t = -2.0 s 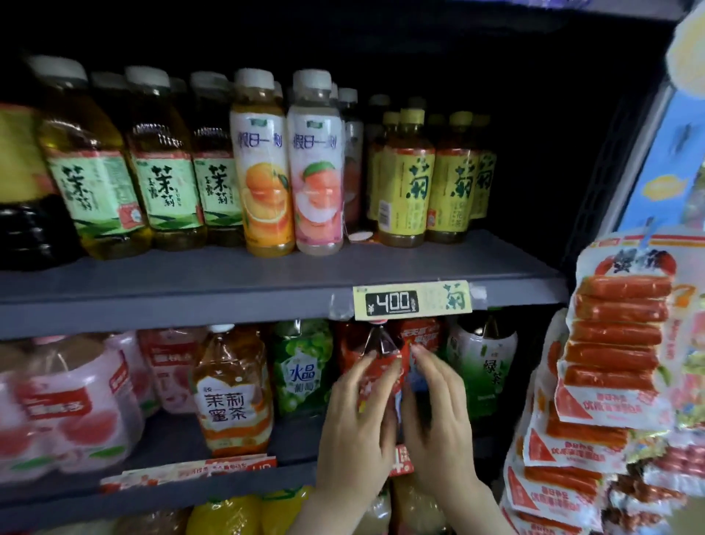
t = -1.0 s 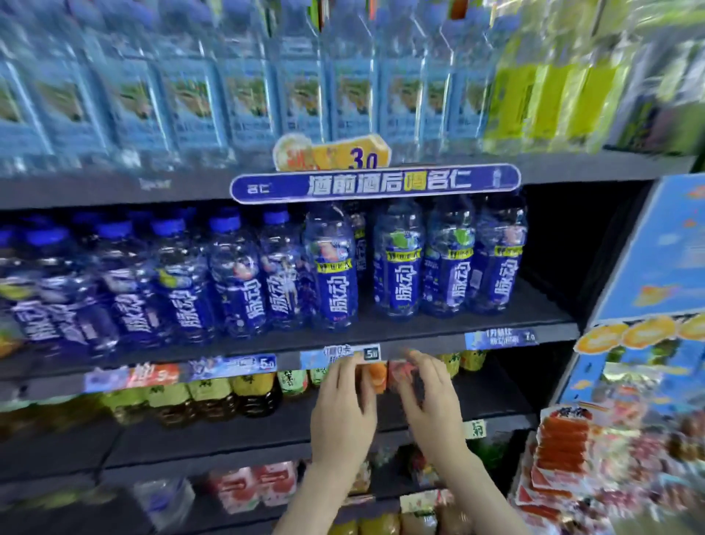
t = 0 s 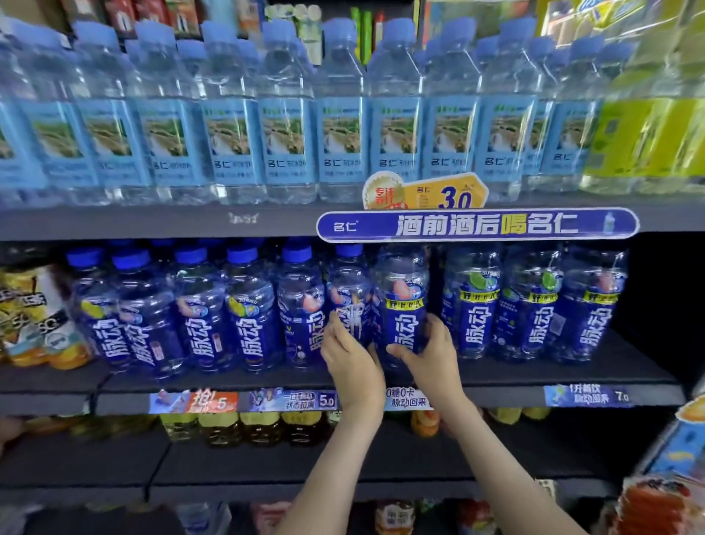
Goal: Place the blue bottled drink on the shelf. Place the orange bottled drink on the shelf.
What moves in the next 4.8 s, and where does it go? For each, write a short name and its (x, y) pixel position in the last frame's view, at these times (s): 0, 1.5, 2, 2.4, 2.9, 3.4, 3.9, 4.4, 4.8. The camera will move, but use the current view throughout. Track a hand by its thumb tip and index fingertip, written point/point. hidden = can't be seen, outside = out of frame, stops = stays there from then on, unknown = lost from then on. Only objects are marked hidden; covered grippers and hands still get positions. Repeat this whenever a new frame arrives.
large blue Mizone bottle with peach label: (401, 306) (413, 297) (413, 297) (413, 297) (413, 297) hidden hidden hidden hidden
left hand: (368, 345)/(330, 315) (253, 456)/(227, 424) (267, 443)/(257, 392) (313, 444)/(298, 394) (259, 460)/(242, 419) (67, 461)/(59, 418) (87, 442)/(68, 402) outside outside
right hand: (387, 345)/(429, 313) (308, 460)/(326, 429) (334, 432)/(302, 403) (341, 426)/(338, 387) (284, 463)/(290, 433) (107, 443)/(115, 400) (102, 433)/(115, 396) outside outside

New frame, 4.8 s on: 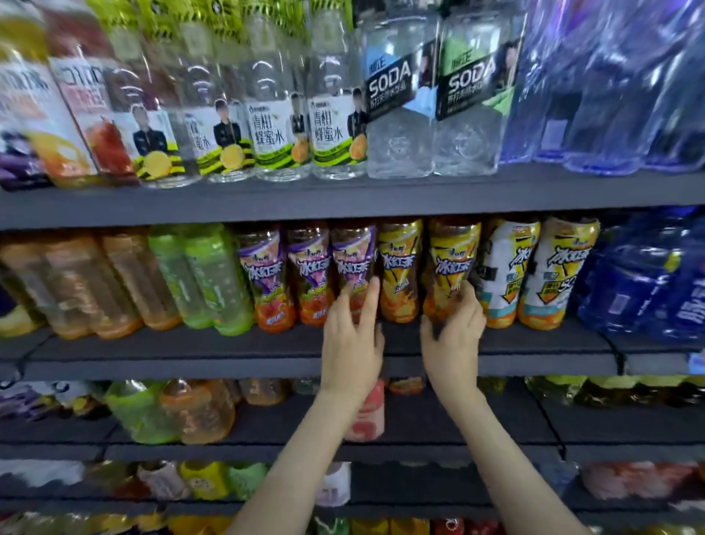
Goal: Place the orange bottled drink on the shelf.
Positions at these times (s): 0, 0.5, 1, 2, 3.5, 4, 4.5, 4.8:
left hand: (375, 327)/(371, 277) (399, 328)/(410, 270) (433, 323)/(424, 270) (350, 359)/(338, 315) outside outside outside outside
right hand: (428, 316)/(464, 283) (429, 313)/(469, 275) (494, 311)/(533, 280) (369, 353)/(390, 314) outside outside/(20, 281) outside outside

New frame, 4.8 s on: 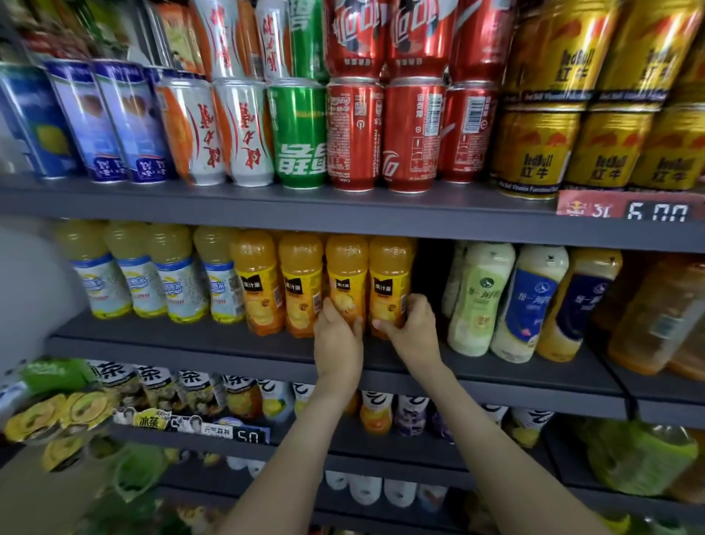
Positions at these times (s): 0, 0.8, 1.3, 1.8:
left hand: (358, 318)/(326, 298) (295, 314)/(284, 283) (169, 312)/(147, 291) (188, 308)/(154, 260)
right hand: (373, 325)/(403, 303) (340, 331)/(361, 293) (217, 340)/(233, 303) (209, 317)/(204, 264)

